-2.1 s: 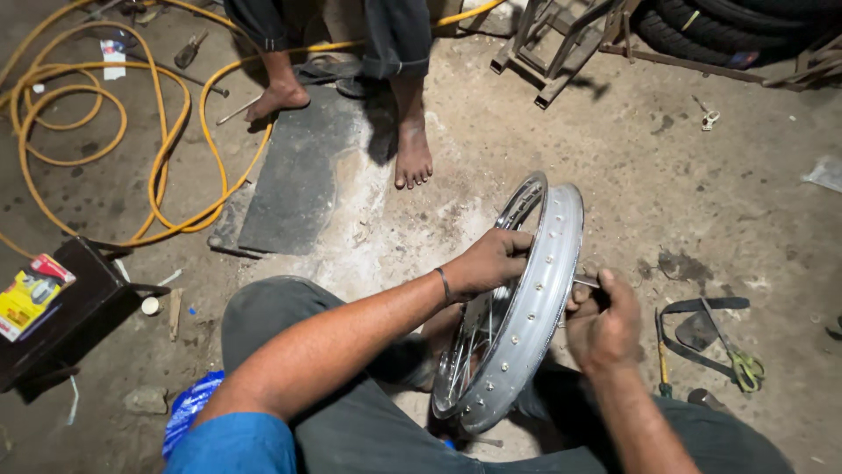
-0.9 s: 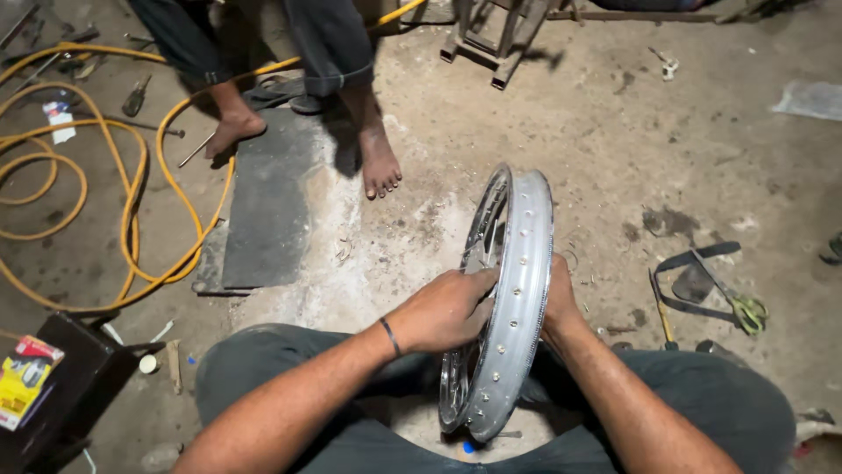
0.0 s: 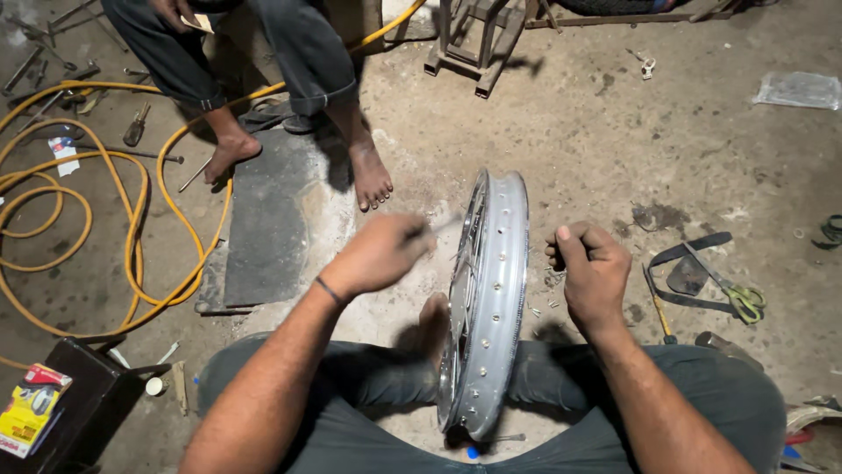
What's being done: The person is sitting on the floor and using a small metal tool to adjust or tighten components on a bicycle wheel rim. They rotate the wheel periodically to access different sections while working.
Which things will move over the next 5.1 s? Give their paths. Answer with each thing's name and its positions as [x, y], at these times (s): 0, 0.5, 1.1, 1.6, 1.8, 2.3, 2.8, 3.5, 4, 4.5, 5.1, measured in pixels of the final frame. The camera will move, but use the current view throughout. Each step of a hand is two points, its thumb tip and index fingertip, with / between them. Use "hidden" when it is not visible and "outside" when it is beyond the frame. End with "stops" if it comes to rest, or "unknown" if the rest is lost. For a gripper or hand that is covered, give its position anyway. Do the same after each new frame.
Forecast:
small dark metal tool: hidden [582, 295] [557, 270] [555, 272] [553, 273] [584, 258] [571, 252] [559, 245] [555, 243] [560, 241] [555, 246]
left hand: [436, 243]/[426, 242] [476, 247]/[474, 246] [497, 271]/[507, 266] [504, 269]/[511, 254] [499, 270]/[508, 256] [500, 268]/[509, 251] [503, 272]/[509, 249] [507, 265]/[516, 245] [509, 265]/[522, 242] stops
right hand: [562, 230]/[553, 244] [562, 287]/[530, 275] [551, 257]/[526, 268] [549, 261]/[525, 270] [547, 260]/[524, 271] [595, 235]/[555, 257] [568, 239]/[542, 256] [554, 236]/[540, 253] [547, 236]/[533, 251] [551, 234]/[539, 250] [538, 240]/[532, 247]

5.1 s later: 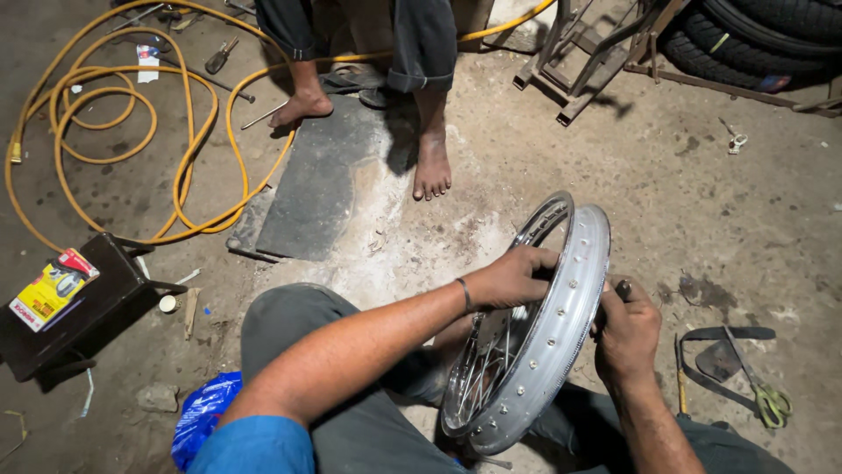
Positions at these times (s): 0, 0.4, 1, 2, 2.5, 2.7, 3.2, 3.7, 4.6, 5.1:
small dark metal tool: [618, 292] [616, 293] [615, 294] [596, 301] [592, 306] [589, 307] [586, 310] [589, 308] [590, 309] [597, 305]
right hand: [603, 281]/[593, 286] [598, 286]/[589, 287] [597, 286]/[589, 285] [562, 297]/[557, 288] [557, 300]/[559, 281] [552, 303]/[556, 281] [553, 306]/[556, 285] [556, 304]/[558, 280] [559, 302]/[558, 284] [565, 298]/[564, 283]

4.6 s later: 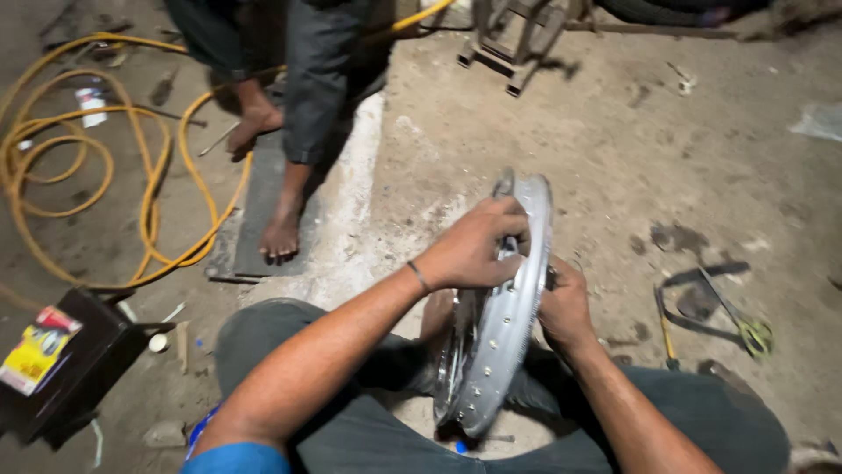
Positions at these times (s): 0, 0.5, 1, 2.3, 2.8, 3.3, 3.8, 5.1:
small dark metal tool: [550, 278] [556, 273] hidden [574, 272] hidden hidden hidden [558, 292]
left hand: [520, 266]/[524, 246] [522, 263]/[524, 245] [541, 251]/[528, 234] [498, 297]/[514, 278] [515, 303]/[526, 283] [516, 284]/[512, 276] [499, 291]/[512, 279] [505, 290]/[510, 281]
right hand: [519, 277]/[516, 260] [525, 272]/[523, 257] [534, 266]/[533, 246] [563, 285]/[571, 275] [572, 250]/[564, 272] [559, 250]/[554, 276] [548, 290]/[542, 257] [532, 275]/[533, 260]

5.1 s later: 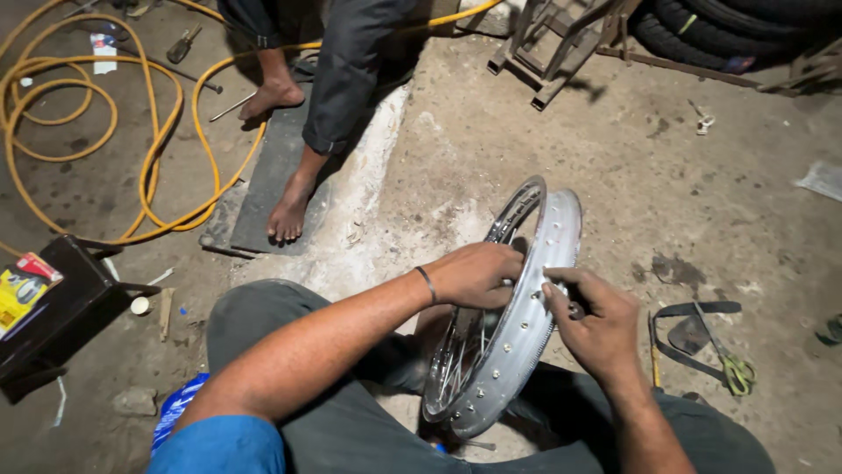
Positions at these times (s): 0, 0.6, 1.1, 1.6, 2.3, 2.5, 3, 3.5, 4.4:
small dark metal tool: [574, 307] [569, 302] [580, 297] [656, 320] [649, 316] [647, 315] [570, 300] [576, 303] hidden
left hand: [517, 298]/[522, 290] [528, 293]/[533, 272] [520, 302]/[536, 287] [516, 290]/[527, 275] [516, 287]/[524, 272] [512, 292]/[523, 279] [536, 281]/[540, 256] [552, 306]/[533, 282] [534, 312]/[543, 287]
right hand: [550, 287]/[552, 272] [544, 284]/[546, 271] [564, 285]/[552, 278] [641, 295]/[597, 275] [621, 293]/[589, 263] [674, 293]/[593, 272] [580, 269]/[570, 271] [585, 270]/[563, 285] [546, 287]/[530, 288]

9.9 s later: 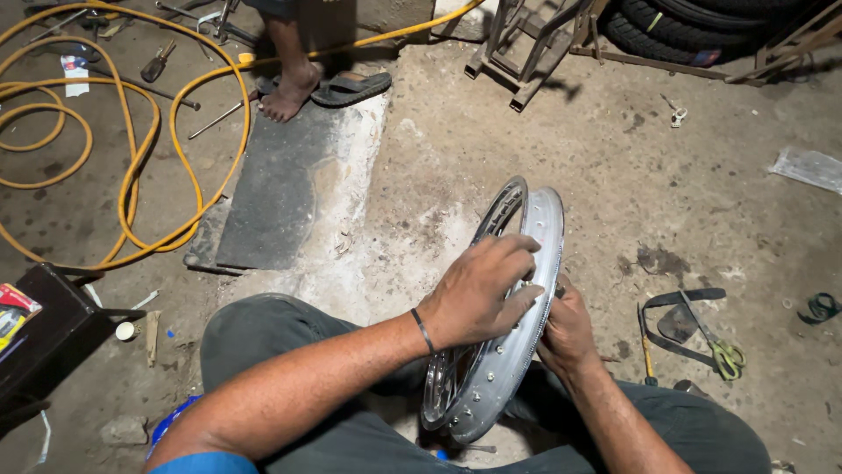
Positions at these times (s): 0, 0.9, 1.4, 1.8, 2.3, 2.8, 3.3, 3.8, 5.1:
silver spoked wheel rim: [495, 309] [495, 308] [494, 309] [497, 306] [512, 300] [503, 271] [484, 301] [483, 301] [492, 314]
small dark metal tool: [559, 291] [588, 331] [575, 285] [568, 273] [575, 288] [532, 308] [505, 353] [504, 356] [570, 295]
left hand: [536, 293]/[528, 267] [548, 305]/[554, 288] [488, 296]/[487, 267] [486, 315]/[494, 300] [495, 342]/[523, 323] [512, 246]/[518, 230] [506, 245]/[510, 236] [510, 247]/[512, 235] [522, 285]/[527, 269]
right hand: [534, 289]/[525, 273] [555, 300]/[562, 284] [567, 299]/[576, 288] [553, 280]/[562, 265] [557, 286]/[564, 273] [533, 291]/[518, 307] [470, 350]/[469, 351] [470, 364]/[475, 363] [545, 276]/[546, 281]

